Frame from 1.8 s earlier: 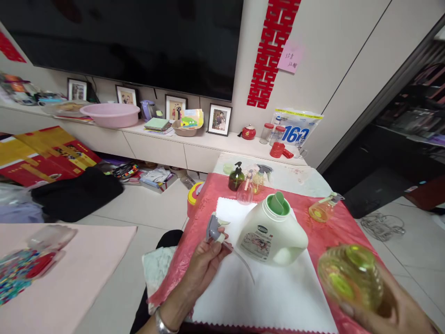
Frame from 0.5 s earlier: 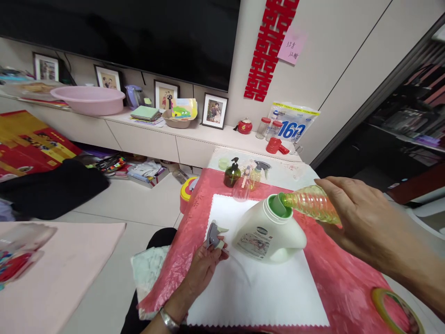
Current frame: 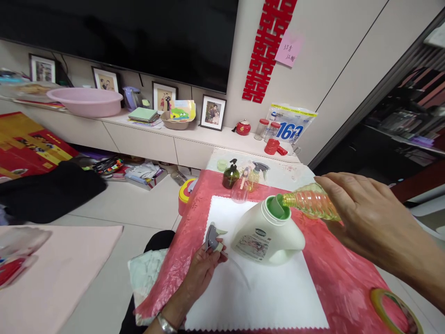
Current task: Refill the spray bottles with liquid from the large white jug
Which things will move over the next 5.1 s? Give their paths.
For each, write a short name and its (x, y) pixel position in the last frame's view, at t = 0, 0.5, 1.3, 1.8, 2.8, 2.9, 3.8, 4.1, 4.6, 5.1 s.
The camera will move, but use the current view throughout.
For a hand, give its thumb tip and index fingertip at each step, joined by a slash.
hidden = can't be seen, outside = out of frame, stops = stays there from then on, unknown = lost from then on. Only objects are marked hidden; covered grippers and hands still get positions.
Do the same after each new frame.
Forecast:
ribbed yellow bottle: (313, 201) (317, 200) (320, 194) (317, 190) hidden hidden (257, 287) (254, 289) (253, 293) (250, 297)
grey spray head with tube: (213, 238) (213, 238) (213, 239) (213, 238) (212, 236) (209, 235) (215, 245) stops
left hand: (219, 250)/(219, 239) (219, 250)/(219, 240) (219, 251)/(220, 241) (219, 251)/(220, 241) (216, 247)/(218, 239) (213, 244)/(214, 238) (227, 262)/(227, 248) (228, 268)/(229, 251) (230, 272)/(232, 253) (233, 267)/(234, 255)
right hand: (336, 209)/(318, 182) (339, 202)/(324, 180) (344, 194)/(330, 173) (346, 191)/(324, 172) unknown

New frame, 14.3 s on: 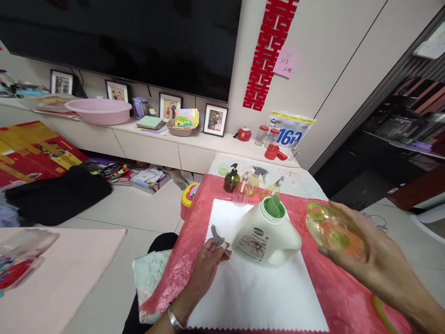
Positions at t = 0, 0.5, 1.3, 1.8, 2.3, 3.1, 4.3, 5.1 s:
smooth round yellow bottle: (335, 232) (309, 212) (308, 206) (310, 205) (311, 202) (311, 199) (299, 195) (299, 193)
right hand: (322, 242)/(329, 205) (309, 222)/(309, 190) (319, 215)/(305, 187) (324, 214)/(308, 186) (329, 210)/(310, 183) (332, 206)/(311, 182) (320, 195)/(302, 182) (321, 196)/(299, 186)

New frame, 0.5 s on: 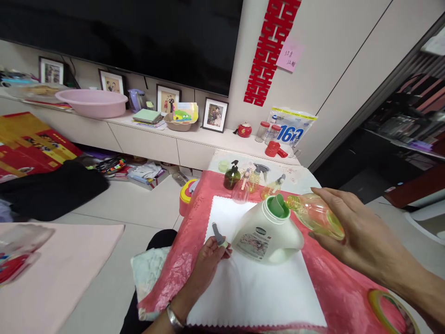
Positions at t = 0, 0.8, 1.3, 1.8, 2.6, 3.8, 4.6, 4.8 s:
smooth round yellow bottle: (314, 213) (313, 208) (316, 206) (317, 203) (317, 200) (306, 196) (306, 194) (309, 206)
right hand: (314, 224)/(315, 191) (325, 216)/(311, 188) (330, 216)/(314, 186) (335, 212)/(316, 183) (340, 207)/(318, 182) (328, 197)/(309, 183) (330, 199)/(306, 187) (323, 209)/(308, 188)

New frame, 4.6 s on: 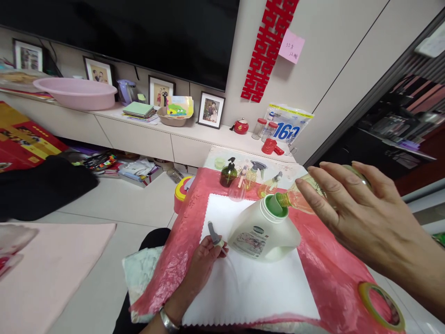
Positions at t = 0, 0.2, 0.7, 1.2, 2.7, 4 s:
smooth round yellow bottle: (306, 193) (308, 205) (306, 297) (256, 287) (239, 290) (232, 298)
grey spray head with tube: (215, 235) (215, 234) (198, 225) (179, 221) (214, 236) (223, 242)
left hand: (222, 245)/(222, 241) (222, 245)/(221, 240) (205, 232)/(206, 229) (195, 232)/(191, 220) (224, 259)/(225, 243) (228, 262)/(227, 253)
right hand: (331, 198)/(306, 185) (322, 208)/(307, 186) (298, 310)/(297, 262) (251, 304)/(256, 257) (235, 304)/(243, 256) (242, 312)/(235, 261)

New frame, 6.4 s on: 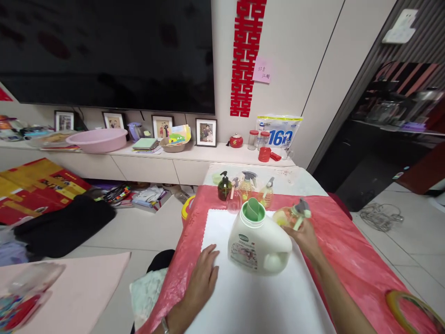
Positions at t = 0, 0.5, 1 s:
smooth round yellow bottle: (285, 220) (281, 218) (277, 216)
grey spray head with tube: (301, 211) (291, 207) (283, 204)

